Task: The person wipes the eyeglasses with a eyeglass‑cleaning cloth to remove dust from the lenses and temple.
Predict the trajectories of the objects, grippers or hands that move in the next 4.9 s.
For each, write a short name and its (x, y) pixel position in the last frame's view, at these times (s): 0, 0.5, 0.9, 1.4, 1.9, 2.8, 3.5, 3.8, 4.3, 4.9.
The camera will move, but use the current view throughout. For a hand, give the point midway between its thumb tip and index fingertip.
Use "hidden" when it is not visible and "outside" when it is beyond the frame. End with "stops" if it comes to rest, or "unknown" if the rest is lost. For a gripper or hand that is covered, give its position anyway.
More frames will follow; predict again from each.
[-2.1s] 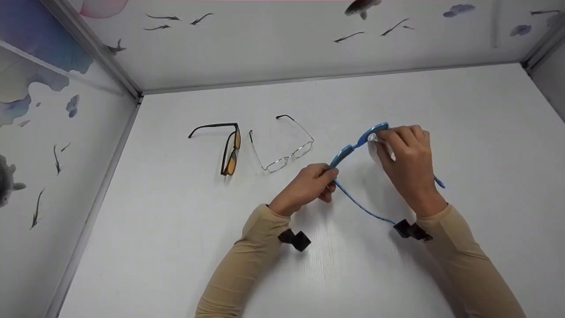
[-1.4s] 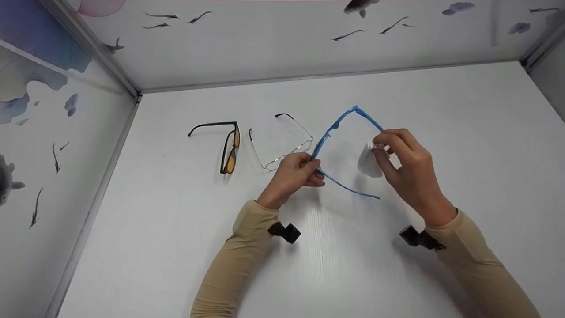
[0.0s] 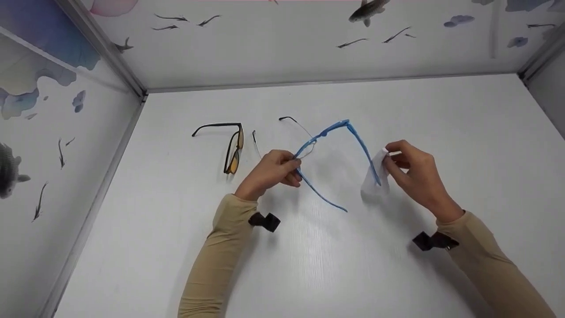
blue and black sunglasses: (318, 137) (330, 146) (331, 145) (320, 134) (304, 121) (311, 131) (329, 155) (330, 156) (326, 154) (315, 136)
white cleaning cloth: (374, 177) (373, 152) (370, 152) (365, 165) (362, 180) (364, 181) (361, 169) (361, 170) (356, 182) (359, 197)
left hand: (305, 166) (311, 175) (312, 172) (306, 162) (294, 152) (298, 161) (307, 177) (307, 178) (303, 176) (300, 163)
right hand: (388, 157) (380, 136) (381, 137) (380, 154) (377, 169) (372, 166) (369, 158) (369, 159) (366, 175) (366, 196)

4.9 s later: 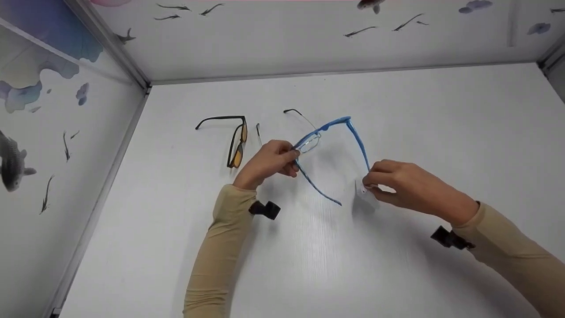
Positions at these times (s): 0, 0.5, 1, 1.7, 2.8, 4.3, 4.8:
blue and black sunglasses: (320, 130) (324, 130) (335, 131) (354, 138) (332, 128) (321, 120) (334, 123)
white cleaning cloth: (365, 193) (343, 204) (330, 193) (334, 176) (343, 197) (351, 201) (340, 193)
left hand: (304, 158) (309, 159) (319, 163) (336, 166) (317, 154) (311, 145) (322, 153)
right hand: (372, 192) (357, 196) (343, 187) (341, 167) (360, 195) (355, 193) (350, 184)

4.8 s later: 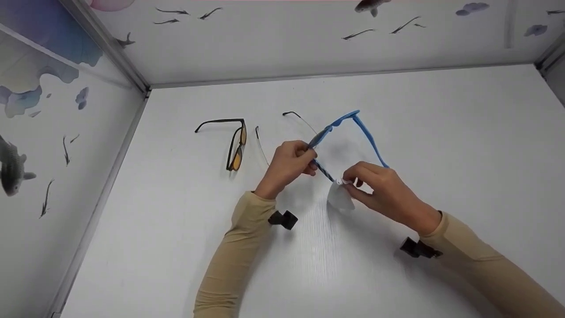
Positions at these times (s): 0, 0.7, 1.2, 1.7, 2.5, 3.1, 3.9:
blue and black sunglasses: (332, 125) (336, 123) (326, 120) (310, 113) (339, 88) (378, 122) (366, 142)
white cleaning cloth: (339, 195) (329, 175) (334, 187) (362, 181) (386, 166) (391, 169) (382, 177)
left hand: (320, 155) (328, 158) (320, 156) (306, 149) (326, 122) (350, 135) (342, 149)
right hand: (349, 186) (336, 167) (349, 174) (381, 169) (410, 156) (414, 160) (403, 167)

